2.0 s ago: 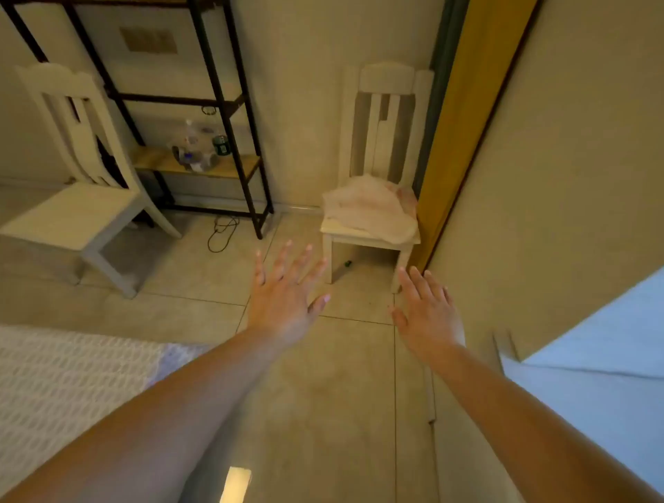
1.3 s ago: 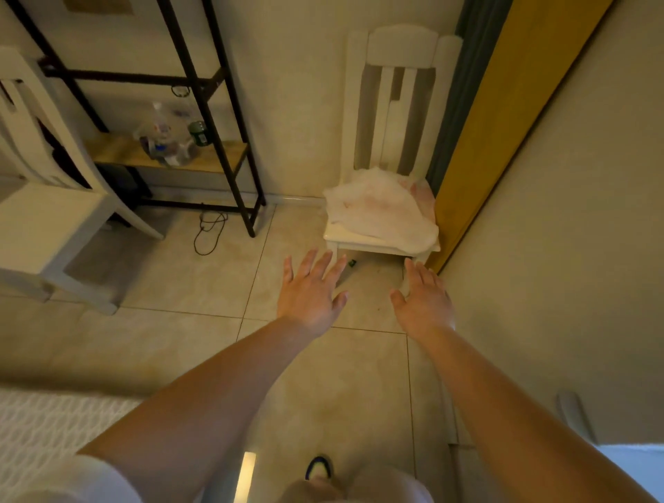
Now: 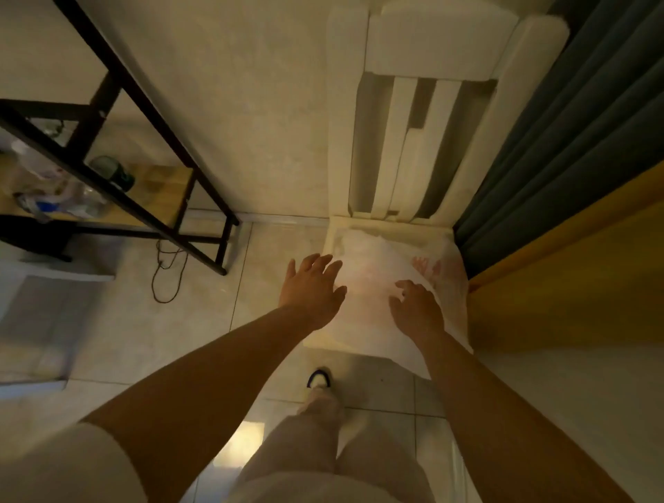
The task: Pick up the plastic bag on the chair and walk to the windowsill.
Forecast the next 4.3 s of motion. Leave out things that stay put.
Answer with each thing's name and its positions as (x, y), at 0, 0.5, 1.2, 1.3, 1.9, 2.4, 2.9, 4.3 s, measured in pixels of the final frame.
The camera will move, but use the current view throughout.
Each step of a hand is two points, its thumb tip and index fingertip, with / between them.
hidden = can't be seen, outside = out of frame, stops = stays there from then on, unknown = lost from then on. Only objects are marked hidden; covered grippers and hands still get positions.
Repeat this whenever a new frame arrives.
white plastic bag with red print: (389, 296) (389, 296) (393, 297) (393, 295) (389, 289) (405, 298) (356, 391) outside
left hand: (346, 282)/(340, 253) (351, 263)/(347, 242) (360, 249)/(354, 228) (361, 250)/(355, 230) (361, 238)/(359, 224) (398, 246)/(402, 244) (380, 313)/(387, 323) outside
right hand: (393, 293)/(394, 282) (393, 260)/(403, 251) (399, 261)/(399, 261) (402, 256)/(395, 260) (403, 250)/(397, 250) (442, 226)/(435, 235) (392, 346)/(390, 347) outside

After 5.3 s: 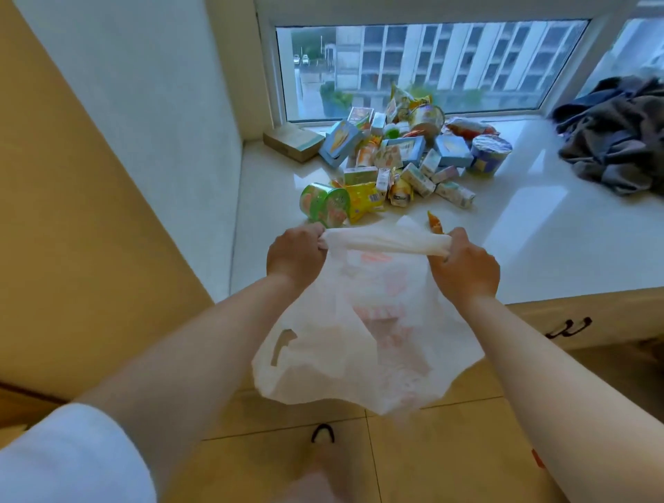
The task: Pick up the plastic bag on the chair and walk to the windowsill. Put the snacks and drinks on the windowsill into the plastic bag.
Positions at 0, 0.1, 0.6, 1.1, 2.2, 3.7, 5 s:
white plastic bag with red print: (368, 322) (368, 310) (383, 266) (389, 283) (371, 270) stops
green noodle cup: (325, 203) (325, 203) (325, 203) (325, 203) (325, 206) (324, 211) (344, 256)
yellow snack bag with barcode: (362, 200) (362, 200) (362, 200) (362, 200) (353, 207) (377, 180) (427, 258)
small orange snack packet: (435, 222) (435, 222) (435, 222) (435, 222) (363, 203) (388, 173) (434, 232)
left hand: (314, 236)/(317, 240) (321, 229)/(324, 231) (362, 205)/(356, 173) (378, 231)/(370, 227) (336, 201)/(324, 188) (336, 198)/(321, 185) (365, 250)/(346, 229)
right hand: (437, 244)/(454, 230) (433, 240)/(452, 228) (417, 200)/(435, 180) (412, 236)/(415, 231) (355, 205)/(359, 206) (389, 176)/(391, 181) (445, 236)/(444, 241)

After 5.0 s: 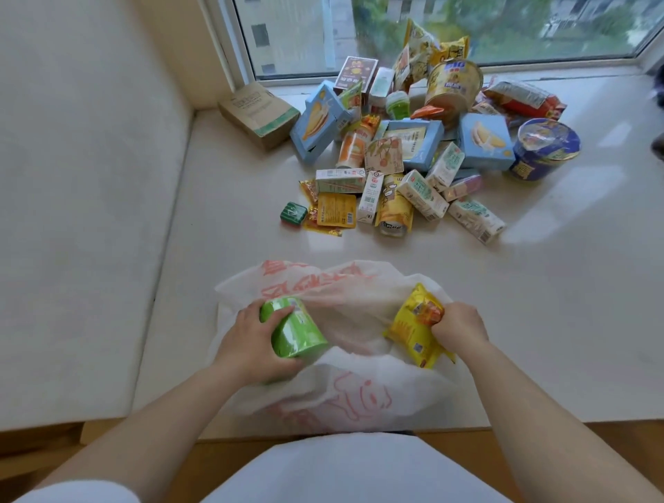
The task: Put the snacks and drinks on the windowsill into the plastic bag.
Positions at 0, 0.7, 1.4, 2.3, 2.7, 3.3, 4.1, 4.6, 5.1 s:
white plastic bag with red print: (337, 347) (341, 344) (325, 348) (329, 358) stops
green noodle cup: (294, 330) (310, 353) stops
yellow snack bag with barcode: (417, 327) (377, 324) (377, 343) stops
small orange snack packet: (427, 310) (389, 312) (341, 302) (334, 291) stops
flat yellow snack packet: (336, 209) (336, 209) (336, 209) (335, 206) (341, 223) (360, 200) (363, 223) (363, 233) (362, 234)
orange clear-wrapped snack packet: (312, 205) (312, 205) (312, 205) (315, 200) (320, 213) (292, 215) (348, 184) (325, 189) (307, 209)
small dark green tin: (294, 214) (294, 214) (294, 214) (294, 214) (293, 219) (293, 227) (343, 199) (322, 208) hidden
white milk carton: (340, 180) (340, 180) (340, 180) (340, 180) (340, 180) (340, 180) (335, 178) (320, 190) (325, 213)
white milk carton: (370, 196) (370, 196) (370, 196) (370, 196) (370, 196) (374, 184) (372, 203) (368, 214) (369, 210)
dark blue flat packet: hidden hidden hidden hidden (352, 190) hidden hidden (343, 189) (334, 196)
left hand: (307, 357)/(292, 302) (321, 285)/(312, 267) (296, 233)/(287, 240) (310, 196)/(317, 188) (313, 207)/(307, 207) (301, 232)/(278, 217) (344, 201)/(335, 177) (322, 213)/(309, 193) (302, 233)/(287, 218)
right hand: (442, 325)/(441, 326) (401, 314)/(394, 310) (366, 305)/(361, 296) (334, 211)/(334, 222) (347, 223)/(349, 220) (356, 193)/(368, 198) (367, 214)/(383, 195) (362, 228)/(376, 211) (360, 227)/(379, 208)

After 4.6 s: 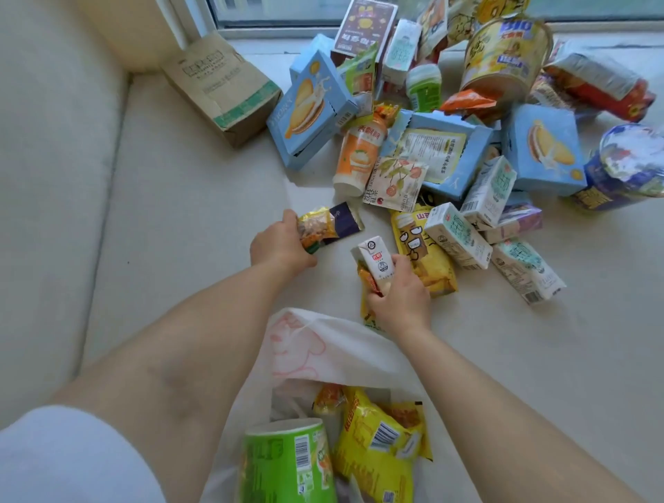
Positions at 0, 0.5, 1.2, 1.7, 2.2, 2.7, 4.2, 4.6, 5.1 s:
white plastic bag with red print: (327, 410) (327, 410) (327, 410) (316, 408) (343, 397) (330, 404) (335, 399) stops
flat yellow snack packet: (368, 290) (372, 320) (393, 399) (409, 359) (315, 376) (276, 416) (317, 401) stops
orange clear-wrapped snack packet: (316, 227) (290, 266) (292, 397) (314, 412) (270, 430) stops
small dark green tin: (311, 248) hidden hidden hidden (290, 379) hidden hidden hidden hidden
white milk carton: (309, 220) (316, 268) (331, 370) (326, 403) (303, 375) stops
white milk carton: (377, 264) (385, 285) (393, 375) (411, 328) (323, 347) (264, 394) (338, 410) stops
dark blue flat packet: (342, 220) (328, 228) (328, 228) (328, 228) (328, 228) (328, 228) (338, 222) (342, 246) (324, 227)
white fruit-print packet: (395, 183) (395, 183) (395, 183) (395, 183) (395, 183) (395, 183) (395, 183) (338, 215) (305, 199)
yellow YAO snack bag: (423, 249) (423, 249) (423, 249) (423, 249) (423, 249) (423, 249) (416, 247) (396, 240) (403, 276)
left hand: (312, 256)/(294, 225) (282, 295)/(261, 271) (310, 417)/(297, 370) (325, 417)/(297, 362) (244, 377)/(246, 373) (135, 360)/(142, 355) (339, 241)/(333, 216) (343, 249)/(337, 231) (334, 228)/(316, 221)
right hand: (368, 288)/(388, 259) (369, 314)/(398, 282) (392, 409)/(391, 372) (409, 360)/(425, 330) (318, 387)/(317, 338) (268, 406)/(253, 383) (405, 258)/(443, 235) (401, 280)/(427, 246) (428, 302)/(446, 273)

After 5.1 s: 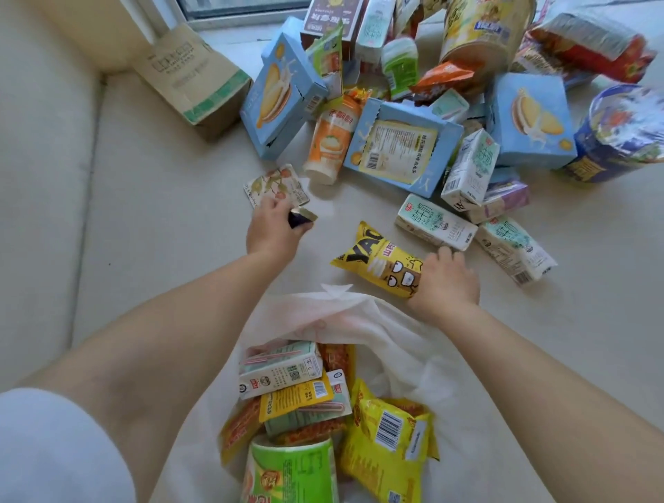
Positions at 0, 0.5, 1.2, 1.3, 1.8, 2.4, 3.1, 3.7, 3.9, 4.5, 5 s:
dark blue flat packet: (300, 217) (290, 207) (366, 162) (391, 166) (400, 153) (383, 125) (356, 159) (331, 171) (281, 236) outside (302, 424)
white fruit-print packet: (276, 189) (290, 179) (377, 157) (403, 164) (410, 152) (388, 107) (373, 139) (344, 161) (300, 215) (300, 487) (298, 378)
yellow YAO snack bag: (386, 263) (352, 245) (379, 223) (381, 223) (379, 222) (381, 220) (376, 222) (377, 234) (384, 253) (404, 365) (428, 329)
light blue biscuit box: (404, 148) (404, 148) (404, 148) (415, 140) (409, 142) (393, 124) (360, 167) (349, 159) (305, 180) (285, 408) (322, 447)
pale yellow flat sachet: (398, 151) (398, 151) (398, 151) (413, 146) (403, 156) (394, 131) (363, 166) (348, 172) (295, 234) outside (326, 448)
left hand: (309, 218)/(291, 212) (305, 202)/(289, 176) (375, 172)/(366, 152) (398, 177)/(399, 155) (409, 159)/(407, 146) (403, 114)/(372, 102) (372, 150)/(356, 138) (340, 181)/(335, 160) (295, 234)/(279, 217) (300, 483)/(286, 489) (315, 391)/(311, 381)
right hand: (409, 288)/(428, 258) (363, 263)/(382, 229) (396, 240)/(410, 208) (393, 235)/(408, 208) (392, 234)/(405, 205) (396, 233)/(405, 205) (397, 222)/(399, 199) (406, 241)/(408, 212) (407, 279)/(423, 243) (424, 397)/(438, 372) (438, 371)/(471, 354)

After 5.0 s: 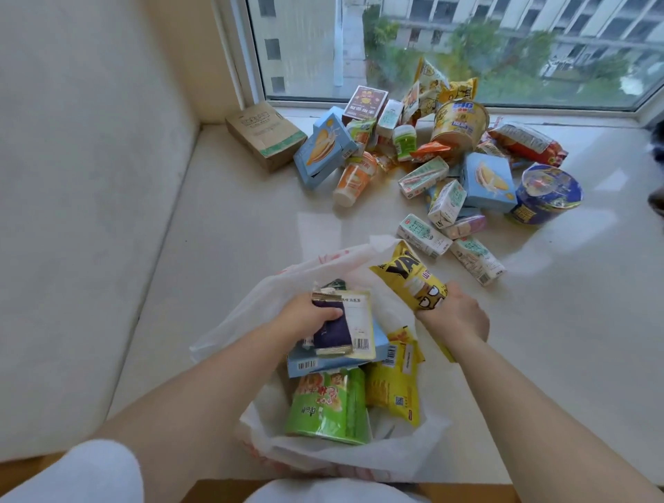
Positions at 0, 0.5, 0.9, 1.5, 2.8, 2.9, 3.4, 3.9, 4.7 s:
white plastic bag with red print: (327, 363) (327, 363) (327, 363) (344, 360) (322, 376) stops
dark blue flat packet: (331, 326) (347, 320) (340, 305) (324, 290) hidden hidden hidden hidden hidden
white fruit-print packet: (330, 301) (311, 305) (300, 291) hidden hidden hidden hidden hidden hidden
yellow YAO snack bag: (415, 282) (409, 294) (407, 303) (308, 321) (300, 370) stops
light blue biscuit box: (340, 351) (346, 334) (322, 319) (334, 333) stops
pale yellow flat sachet: (351, 324) (357, 314) (341, 292) hidden hidden hidden hidden hidden (354, 302)
white milk carton: (423, 235) (423, 235) (423, 235) (423, 235) (423, 235) (421, 239) (411, 257) (401, 271) (316, 290)
white milk carton: (477, 259) (477, 259) (477, 259) (477, 259) (477, 259) (474, 253) (451, 256) (459, 289) (414, 314)
purple and white drink carton: (464, 226) (464, 226) (464, 226) (464, 226) (464, 226) (464, 226) (462, 228) (470, 251) (403, 263)
left hand: (340, 310)/(337, 306) (360, 348)/(367, 319) (336, 331)/(335, 285) (232, 316)/(234, 324) (418, 250)/(415, 229) (423, 249)/(419, 230) (419, 246)/(420, 223) (422, 273)/(400, 259) (339, 310)/(311, 287)
right hand: (421, 307)/(442, 299) (412, 319)/(434, 305) (410, 325)/(433, 313) (338, 330)/(343, 293) (474, 270)/(467, 268) (477, 269)/(473, 261) (455, 252)/(461, 217) (457, 274)/(475, 249) (400, 300)/(410, 266)

